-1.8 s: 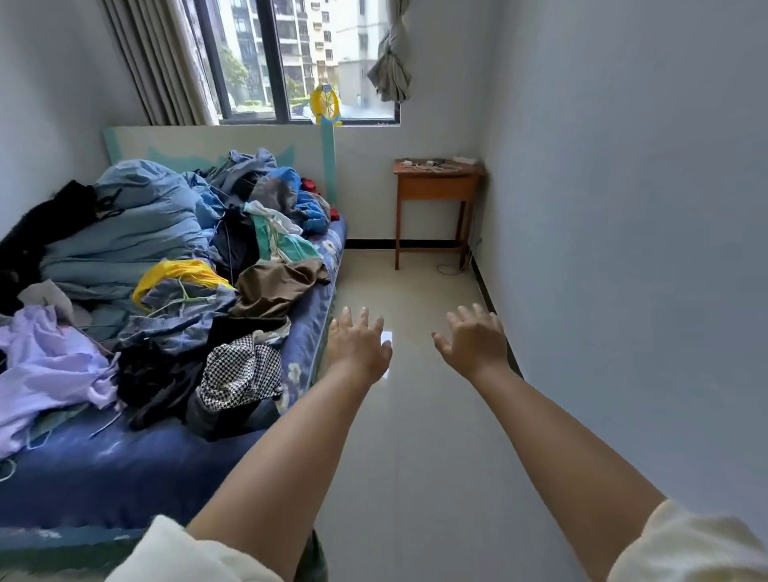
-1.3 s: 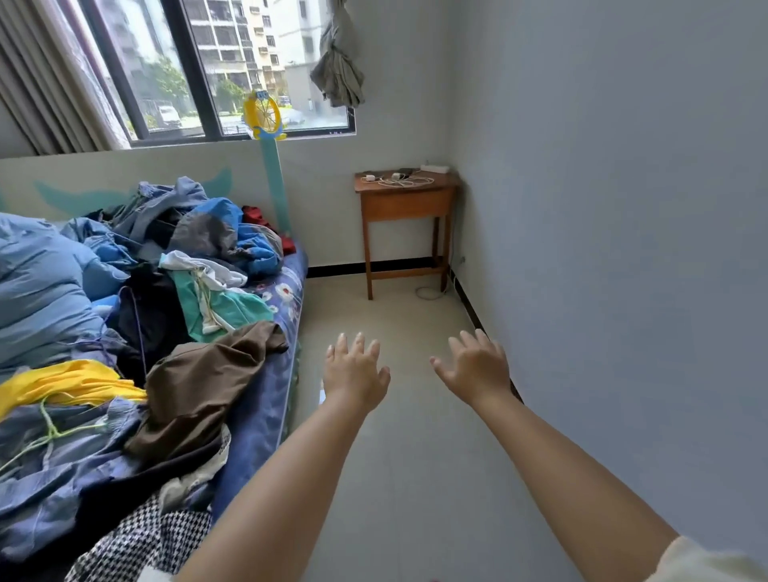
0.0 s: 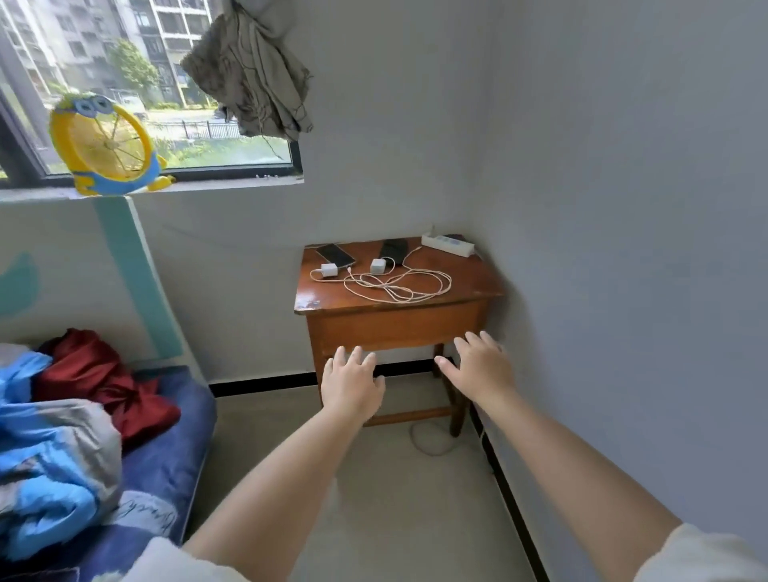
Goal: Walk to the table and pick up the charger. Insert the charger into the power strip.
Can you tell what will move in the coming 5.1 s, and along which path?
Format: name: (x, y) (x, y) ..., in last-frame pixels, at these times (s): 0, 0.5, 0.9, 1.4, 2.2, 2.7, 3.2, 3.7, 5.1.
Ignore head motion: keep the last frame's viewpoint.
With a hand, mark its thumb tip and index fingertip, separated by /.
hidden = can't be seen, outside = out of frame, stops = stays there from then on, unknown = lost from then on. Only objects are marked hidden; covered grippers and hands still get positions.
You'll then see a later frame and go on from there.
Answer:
small white charger: (378, 265) (378, 265) (378, 265) (378, 265) (436, 239) (445, 235) stops
left hand: (381, 370)/(372, 348) (352, 284)/(345, 277) (365, 269)/(360, 266) (363, 276)/(358, 271) (390, 242)/(385, 246) (405, 251)/(399, 243) stops
right hand: (440, 356)/(459, 349) (408, 275)/(418, 268) (414, 266)/(422, 264) (389, 263)/(388, 255) (440, 247)/(440, 235) (445, 234)/(445, 230) (437, 231)/(438, 225) stops

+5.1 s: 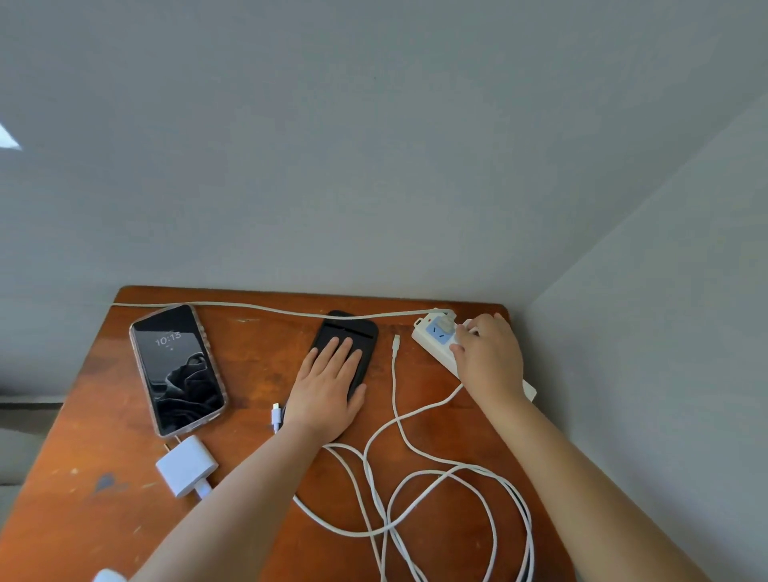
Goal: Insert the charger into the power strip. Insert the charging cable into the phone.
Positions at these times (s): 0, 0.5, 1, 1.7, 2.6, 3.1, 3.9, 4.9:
left hand: (366, 374)/(358, 336) (364, 373)/(356, 336) (332, 372)/(336, 340) (145, 481)/(148, 420) (138, 478)/(142, 423) (227, 535)/(232, 516) (271, 462)/(283, 441) (272, 473)/(299, 445)
right hand: (451, 341)/(460, 317) (450, 328)/(457, 307) (451, 324)/(464, 312) (298, 494)/(334, 451) (314, 535)/(313, 529) (344, 569)/(341, 574) outside/(342, 580) (365, 388)/(377, 379)

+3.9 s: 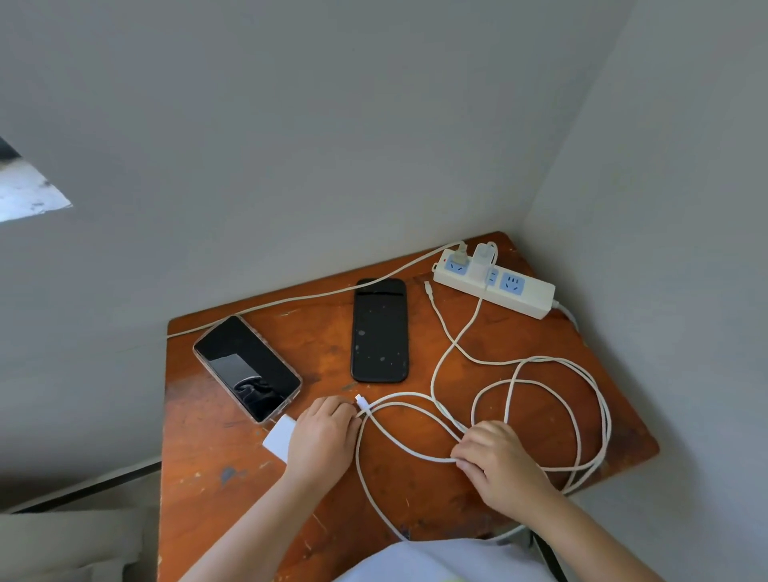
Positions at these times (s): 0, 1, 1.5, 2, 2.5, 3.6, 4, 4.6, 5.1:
phone in clear case: (247, 368) (247, 368) (247, 368) (251, 369) (257, 379) (277, 383) stops
thin white charging cable: (448, 334) (441, 319) (427, 306) (311, 392) (332, 374) (346, 366) (347, 367) (350, 364) (352, 377)
left hand: (358, 409)/(360, 394) (362, 419)/(375, 392) (318, 384)/(324, 355) (239, 389)/(289, 343) (270, 408)/(275, 332) (304, 408)/(295, 333) (304, 406)/(296, 335) (310, 401)/(294, 332) (296, 443)/(287, 367)
right hand: (460, 488)/(452, 478) (417, 325)/(423, 318) (422, 305)/(423, 292) (301, 391)/(299, 387) (340, 392)/(335, 387) (357, 378)/(355, 375) (363, 370)/(360, 374) (364, 365)/(363, 371) (366, 377)/(360, 376)

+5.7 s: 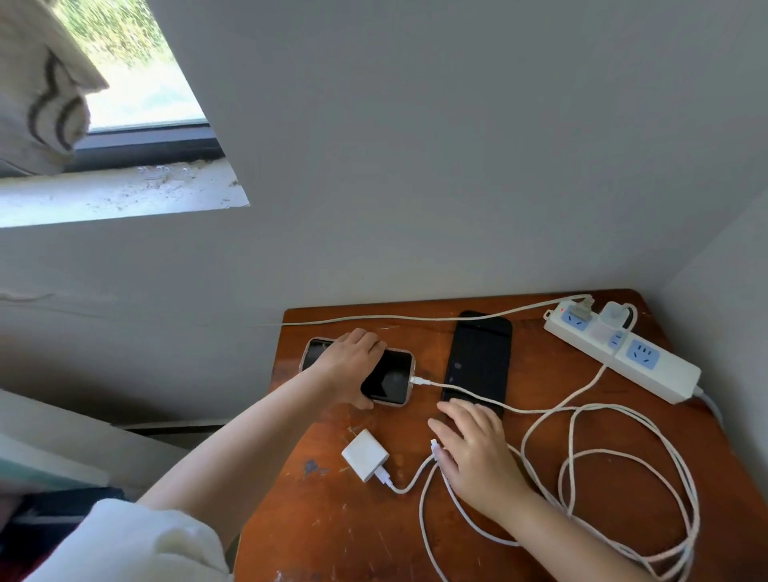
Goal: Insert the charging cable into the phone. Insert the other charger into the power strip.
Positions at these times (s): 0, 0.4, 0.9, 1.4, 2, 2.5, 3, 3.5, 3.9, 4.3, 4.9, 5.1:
larger white charger: (365, 455) (365, 455) (365, 455) (365, 455) (365, 455) (365, 455) (380, 482) (587, 445) (675, 380) (668, 344) (657, 342) (681, 326)
white charging cable with thick connector: (462, 512) (462, 512) (462, 512) (462, 512) (462, 512) (462, 512) outside outside outside (557, 555) (579, 552) (577, 553)
left hand: (374, 398)/(387, 340) (388, 399)/(390, 347) (364, 410)/(399, 354) (353, 388)/(400, 371) (369, 424)/(408, 390) (350, 449)/(380, 412) (327, 504)/(318, 451) (384, 483)/(384, 430) (484, 406)/(452, 360) (498, 422)/(439, 365) stops
right hand: (442, 460)/(436, 430) (438, 459)/(437, 445) (446, 460)/(438, 455) (454, 479)/(446, 472) (465, 494)/(459, 502) (464, 521)/(456, 513) (352, 494)/(383, 455) (561, 476)/(602, 440) (669, 394)/(696, 359) (682, 358)/(669, 324) (680, 344)/(654, 328) (709, 343)/(697, 302)

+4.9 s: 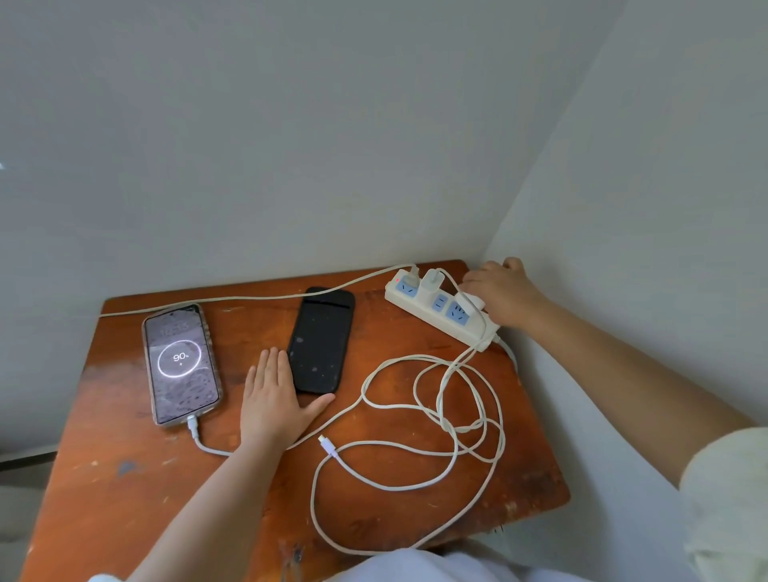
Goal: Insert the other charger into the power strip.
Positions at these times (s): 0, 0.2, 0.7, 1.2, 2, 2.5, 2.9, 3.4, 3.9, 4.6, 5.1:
larger white charger: (470, 301) (484, 286) (467, 301) (469, 300) (458, 302) (459, 301) (457, 301) (465, 296) (461, 300) (467, 296) (468, 293)
white charging cable with thick connector: (378, 486) (378, 488) (378, 489) (381, 487) (376, 499) (377, 504) (380, 502) (381, 498) (382, 500) (369, 490) (369, 490)
left hand: (333, 388)/(280, 342) (332, 387)/(279, 341) (331, 386)/(279, 342) (331, 386)/(279, 341) (334, 384)/(297, 338) stops
right hand: (479, 300)/(463, 289) (496, 297)/(488, 264) (476, 298)/(456, 284) (475, 295)/(456, 286) (462, 316)/(453, 291) (450, 322)/(450, 289) (452, 324)/(455, 291) (463, 316)/(460, 290) (455, 326)/(454, 294) (427, 308)/(462, 280) (435, 300)/(464, 279)

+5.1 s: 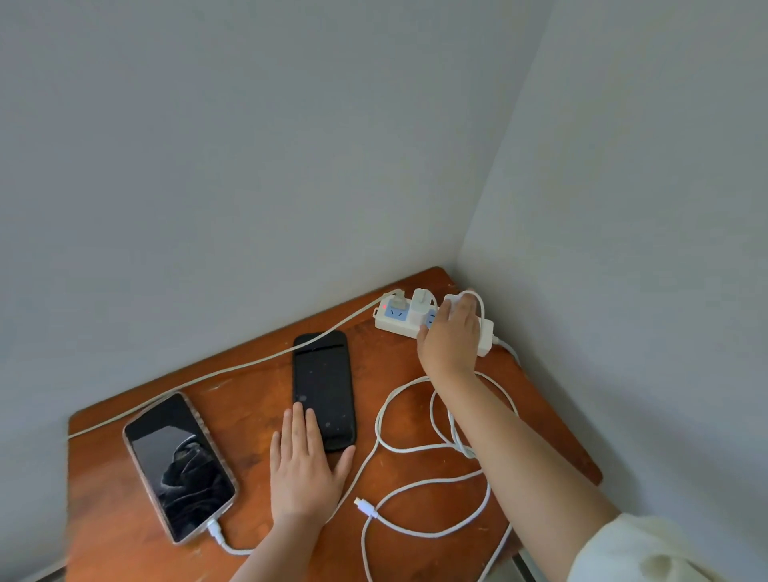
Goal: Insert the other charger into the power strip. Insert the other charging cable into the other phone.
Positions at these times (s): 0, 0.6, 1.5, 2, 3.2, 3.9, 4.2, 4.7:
larger white charger: (457, 305) (454, 305) (455, 310) (456, 322) stops
black phone: (324, 390) (324, 390) (324, 390) (324, 390) (324, 402) (317, 415) (326, 423) (340, 427)
white charging cable with thick connector: (414, 534) (414, 534) (414, 534) (414, 534) (405, 485) (386, 435) (380, 434) (381, 437)
left hand: (351, 449)/(302, 397) (351, 436)/(304, 396) (352, 437)/(304, 396) (346, 438)/(304, 399) (306, 427)/(367, 417) (322, 464)/(332, 371) (328, 471)/(343, 382) (337, 475)/(354, 391)
right hand: (427, 320)/(450, 291) (420, 326)/(448, 293) (432, 335)/(448, 293) (443, 452)/(437, 430) (395, 476)/(395, 453) (388, 455)/(385, 443) (386, 459)/(381, 450) (389, 463)/(384, 461)

